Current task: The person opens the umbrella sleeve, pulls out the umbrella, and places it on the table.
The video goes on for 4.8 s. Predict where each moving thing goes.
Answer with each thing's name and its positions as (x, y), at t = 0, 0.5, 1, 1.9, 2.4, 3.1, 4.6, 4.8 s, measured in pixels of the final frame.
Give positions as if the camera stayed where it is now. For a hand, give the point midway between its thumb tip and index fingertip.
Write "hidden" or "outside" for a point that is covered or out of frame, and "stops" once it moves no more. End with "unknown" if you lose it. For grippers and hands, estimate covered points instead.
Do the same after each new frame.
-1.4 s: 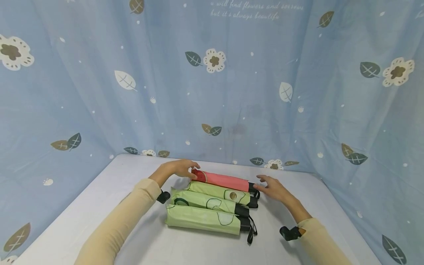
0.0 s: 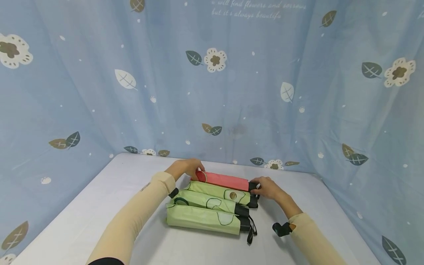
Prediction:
red umbrella sleeve: (222, 180) (222, 180) (225, 177) (228, 170) (228, 172) (223, 172) (226, 173) (226, 173)
black folded umbrella with red tip: (252, 187) (253, 187) (256, 180) (262, 176) stops
left hand: (200, 178) (200, 179) (202, 176) (212, 169) (212, 171) (205, 170) stops
right hand: (250, 189) (250, 190) (253, 184) (258, 178) (254, 180) (258, 181) (261, 180) (262, 179)

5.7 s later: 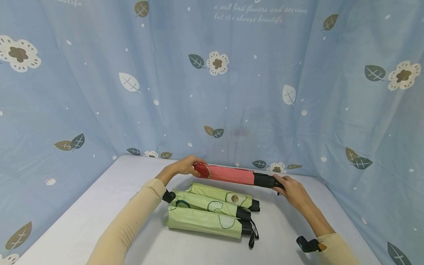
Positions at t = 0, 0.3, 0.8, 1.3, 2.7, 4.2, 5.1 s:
red umbrella sleeve: (224, 174) (222, 172) (220, 171) (220, 171) (217, 178) stops
black folded umbrella with red tip: (266, 181) (267, 180) (268, 180) (272, 181) (283, 185) (283, 192) (283, 193)
left hand: (201, 172) (200, 170) (198, 170) (197, 171) (195, 173) (189, 176) (190, 176)
right hand: (274, 184) (278, 184) (282, 184) (289, 186) (308, 193) (307, 202) (307, 202)

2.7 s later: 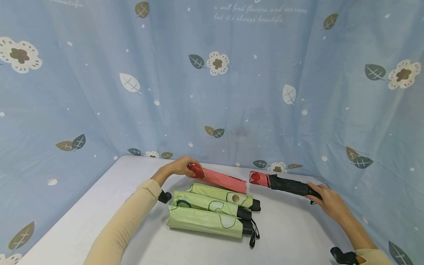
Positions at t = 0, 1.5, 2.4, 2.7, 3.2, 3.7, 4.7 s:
black folded umbrella with red tip: (284, 185) (284, 192) (283, 193) (281, 192) (289, 192) stops
left hand: (195, 173) (189, 176) (191, 176) (191, 176) (194, 171) (203, 169) (200, 188)
right hand: (309, 192) (308, 201) (308, 201) (303, 200) (281, 189) (268, 192) (256, 202)

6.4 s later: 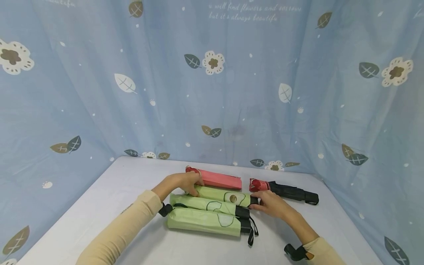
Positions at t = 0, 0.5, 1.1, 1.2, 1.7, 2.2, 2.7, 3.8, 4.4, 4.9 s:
green avocado-print umbrella sleeve: (221, 194) (222, 192) (225, 186) (225, 186) (225, 185) (224, 186) stops
black folded umbrella with yellow tip: (254, 200) (256, 197) (258, 191) (259, 191) (259, 188) (256, 190) (257, 186) (260, 189) (261, 191) (263, 191)
left hand: (200, 194) (202, 191) (206, 187) (206, 186) (204, 185) (204, 186) (204, 186) (201, 185) (203, 186) (200, 183)
right hand: (249, 204) (250, 199) (253, 193) (253, 194) (252, 190) (250, 193) (253, 188) (252, 191) (254, 192) (263, 192)

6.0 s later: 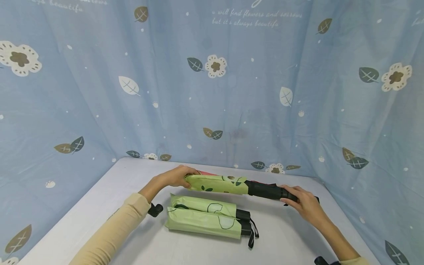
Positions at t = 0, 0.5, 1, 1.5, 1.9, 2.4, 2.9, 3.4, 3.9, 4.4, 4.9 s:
green avocado-print umbrella sleeve: (217, 184) (214, 184) (211, 187) (210, 191) stops
black folded umbrella with yellow tip: (268, 191) (271, 191) (272, 193) (277, 198) (281, 201) (281, 201) (280, 201) (279, 200) (278, 200) (285, 203) (285, 203)
left hand: (195, 184) (193, 184) (187, 187) (187, 190) (189, 189) (189, 183) (188, 183) (190, 185) (188, 196) (188, 202) (189, 204)
right hand: (281, 194) (288, 196) (295, 199) (301, 204) (304, 206) (302, 208) (303, 210) (297, 206) (286, 205) (274, 207) (262, 208)

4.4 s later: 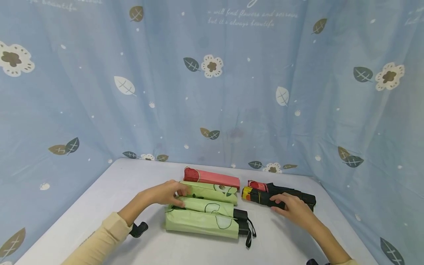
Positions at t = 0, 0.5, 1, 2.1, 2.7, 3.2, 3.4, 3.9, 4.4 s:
folded umbrella in green sleeve: (208, 206) (208, 206) (208, 206) (209, 206) (210, 204) (212, 202) (213, 200) (216, 197) (218, 194)
left hand: (186, 202) (186, 205) (186, 205) (184, 206) (186, 203) (187, 202) (188, 199) (190, 196) (193, 193)
right hand: (271, 206) (260, 208) (245, 214) (241, 215) (242, 212) (246, 203) (246, 203) (247, 202) (249, 201)

